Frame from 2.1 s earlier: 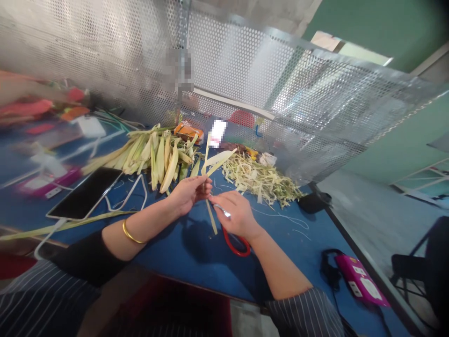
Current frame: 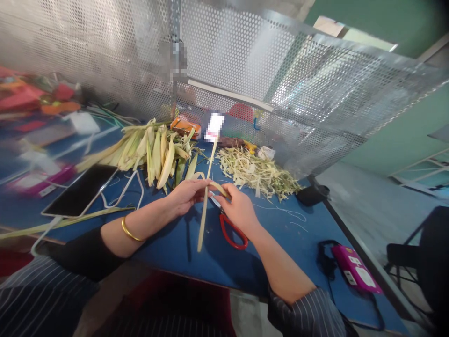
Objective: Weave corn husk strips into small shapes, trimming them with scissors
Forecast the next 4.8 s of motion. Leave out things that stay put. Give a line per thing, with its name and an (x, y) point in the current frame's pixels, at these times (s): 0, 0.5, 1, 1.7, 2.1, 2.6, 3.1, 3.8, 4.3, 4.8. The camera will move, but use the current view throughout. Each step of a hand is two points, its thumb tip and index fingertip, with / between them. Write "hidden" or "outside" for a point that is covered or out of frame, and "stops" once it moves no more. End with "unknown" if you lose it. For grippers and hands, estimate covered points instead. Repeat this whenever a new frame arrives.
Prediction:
woven corn husk strips: (209, 183) (206, 187) (216, 194) (212, 191) (212, 192) (207, 193) (208, 193) (208, 187) (213, 188) (217, 192)
left hand: (212, 180)/(214, 183) (211, 181)/(214, 182) (224, 200)/(226, 202) (219, 191)/(221, 195) (221, 198)/(219, 202) (213, 191)/(215, 193) (212, 193)/(216, 194) (211, 193)/(211, 194) (215, 186)/(218, 188) (216, 192)/(221, 194)
right hand: (218, 195)/(219, 192) (219, 196)/(218, 203) (222, 185)/(224, 193) (228, 183)/(226, 183) (211, 182)/(215, 186) (216, 216)/(208, 213) (211, 219)/(206, 213) (198, 204)/(193, 203) (224, 186)/(221, 190) (226, 188)/(224, 195)

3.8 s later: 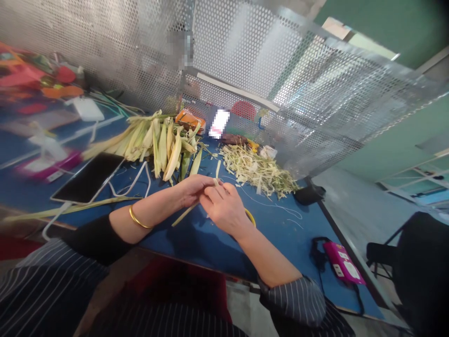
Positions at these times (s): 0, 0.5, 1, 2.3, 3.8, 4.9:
woven corn husk strips: (216, 183) (220, 184) (224, 187) (219, 184) (222, 179) (222, 181)
left hand: (218, 188)/(219, 189) (223, 181)/(225, 183) (224, 188)/(229, 189) (224, 184)/(224, 184) (223, 178)/(221, 177) (225, 180)/(226, 178)
right hand: (206, 198)/(201, 197) (231, 182)/(227, 186) (232, 184)/(230, 191) (226, 191)/(220, 189) (234, 185)/(233, 185) (241, 181)/(241, 180)

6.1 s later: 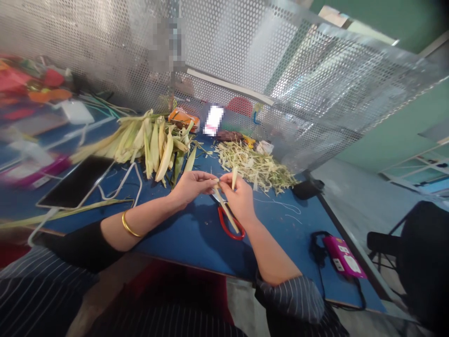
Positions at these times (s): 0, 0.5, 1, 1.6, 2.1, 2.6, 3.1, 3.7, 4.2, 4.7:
woven corn husk strips: (218, 183) (216, 186) (215, 183) (216, 179) (215, 181) (215, 181) (214, 182) (216, 187) (221, 196) (221, 194)
left hand: (219, 182)/(218, 181) (220, 186)/(221, 185) (217, 182)/(218, 182) (216, 179)/(216, 180) (217, 183)/(217, 181) (216, 184)/(217, 182) (215, 185)/(216, 182) (218, 190)/(219, 192) (221, 200)/(224, 201) (225, 198)/(224, 200)
right hand: (222, 183)/(220, 180) (220, 183)/(217, 182) (239, 176)/(229, 174) (222, 185)/(223, 191) (221, 187)/(221, 194) (219, 188)/(221, 196) (219, 188)/(220, 196) (218, 183)/(215, 185) (223, 164)/(225, 173) (233, 163)/(231, 167)

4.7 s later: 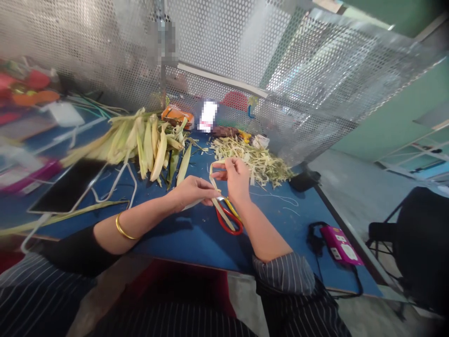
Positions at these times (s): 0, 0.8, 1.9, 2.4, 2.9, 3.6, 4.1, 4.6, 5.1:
woven corn husk strips: (217, 190) (212, 182) (207, 176) (208, 174) (206, 175) (207, 175) (209, 180) (211, 187) (213, 189)
left hand: (221, 195)/(220, 196) (215, 184)/(212, 185) (210, 178)/(209, 176) (209, 176)/(213, 175) (208, 176)/(213, 176) (207, 174)/(209, 171) (210, 179)/(213, 175) (216, 187)/(214, 190) (217, 185)/(217, 192)
right hand: (227, 158)/(225, 163) (221, 180)/(218, 183) (214, 190)/(215, 197) (204, 193)/(199, 190) (201, 200)/(198, 204) (213, 183)/(214, 193) (221, 176)/(217, 180) (222, 177)/(221, 179) (225, 173)/(222, 179)

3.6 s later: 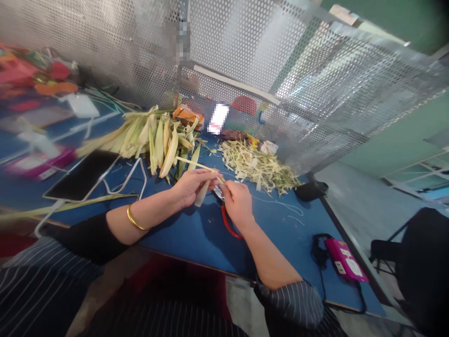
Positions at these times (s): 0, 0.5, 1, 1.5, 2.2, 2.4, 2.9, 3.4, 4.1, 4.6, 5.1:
woven corn husk strips: (217, 176) (219, 181) (220, 189) (222, 190) (219, 194) (220, 196) (216, 173) (216, 174) stops
left hand: (217, 175)/(219, 173) (220, 180)/(223, 177) (226, 189)/(223, 192) (226, 187)/(226, 194) (226, 194)/(224, 199) (227, 197)/(225, 201) (216, 170)/(219, 175) (216, 171)/(216, 175) (219, 171)/(221, 173) (220, 179)/(220, 176) (220, 178)/(220, 173)
right hand: (222, 185)/(222, 194) (231, 178)/(226, 182) (232, 179)/(231, 181) (235, 176)/(231, 182) (215, 176)/(220, 181) (218, 174)/(221, 179) (217, 185)/(219, 191) (225, 182)/(224, 185) (216, 188)/(215, 187) (215, 187)/(213, 192) (214, 188)/(212, 194)

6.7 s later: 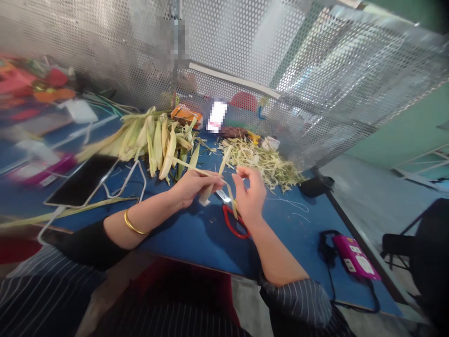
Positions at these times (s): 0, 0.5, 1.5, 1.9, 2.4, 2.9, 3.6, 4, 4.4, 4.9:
woven corn husk strips: (220, 178) (215, 176) (233, 172) (220, 184) (217, 178) (215, 181) (213, 182) (207, 174) (213, 177) (219, 184)
left hand: (222, 178)/(221, 178) (220, 176)/(219, 171) (204, 154)/(215, 168) (225, 181)/(224, 188) (220, 177)/(221, 182) (221, 179)/(218, 185) (217, 180)/(219, 185) (210, 169)/(213, 172) (217, 173)/(220, 180) (223, 179)/(222, 186)
right hand: (235, 176)/(234, 175) (215, 188)/(217, 200) (241, 175)/(234, 172) (229, 183)/(220, 182) (234, 179)/(232, 174) (228, 182)/(225, 186) (223, 194)/(220, 193) (210, 197)/(208, 195) (206, 199)/(200, 198) (227, 180)/(226, 186)

